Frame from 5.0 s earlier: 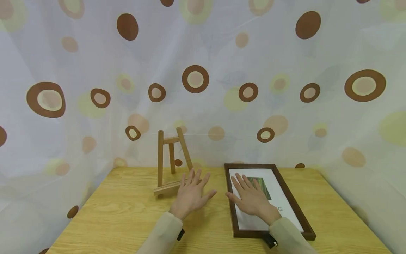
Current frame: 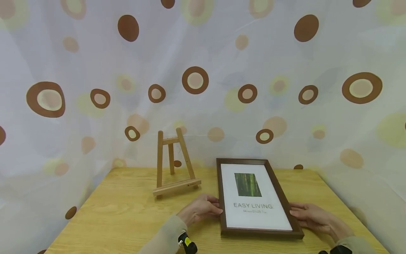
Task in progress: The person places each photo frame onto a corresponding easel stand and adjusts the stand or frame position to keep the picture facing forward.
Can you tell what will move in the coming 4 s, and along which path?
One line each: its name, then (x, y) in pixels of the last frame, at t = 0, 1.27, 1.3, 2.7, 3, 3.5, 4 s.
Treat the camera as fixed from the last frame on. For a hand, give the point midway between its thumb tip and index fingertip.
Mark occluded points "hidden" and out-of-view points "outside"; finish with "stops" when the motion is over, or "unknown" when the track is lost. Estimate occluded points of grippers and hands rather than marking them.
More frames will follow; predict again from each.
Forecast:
brown wooden photo frame: (252, 194) (243, 177) (242, 177) (228, 161) (223, 160) (214, 159) (205, 156)
left hand: (226, 203) (216, 192) (216, 193) (202, 186) (197, 186) (190, 187) (181, 184)
right hand: (291, 204) (282, 195) (281, 195) (264, 185) (258, 183) (248, 184) (239, 180)

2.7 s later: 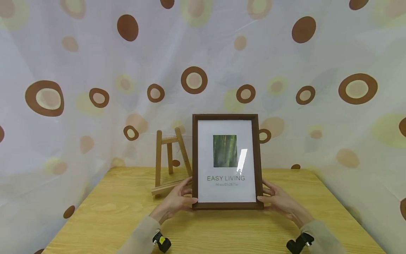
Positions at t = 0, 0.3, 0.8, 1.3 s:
brown wooden photo frame: (226, 160) (222, 159) (213, 158) (204, 155)
left hand: (200, 185) (196, 185) (188, 186) (180, 183)
right hand: (261, 184) (256, 183) (246, 184) (238, 179)

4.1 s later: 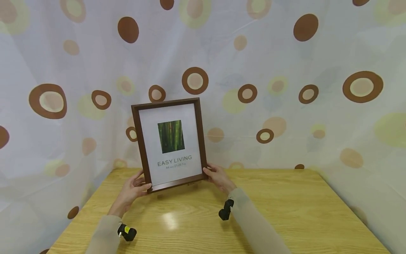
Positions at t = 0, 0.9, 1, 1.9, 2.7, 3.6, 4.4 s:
brown wooden photo frame: (172, 146) (172, 146) (172, 146) (174, 146) (178, 146) (186, 146) (197, 146)
small wooden easel stand: hidden (178, 187) (178, 187) (179, 188) (182, 187) (189, 188) (199, 188)
left hand: (155, 174) (161, 182) (161, 182) (160, 180) (164, 179) (171, 178) (181, 177)
right hand: (209, 164) (207, 170) (207, 170) (208, 172) (212, 173) (219, 174) (228, 174)

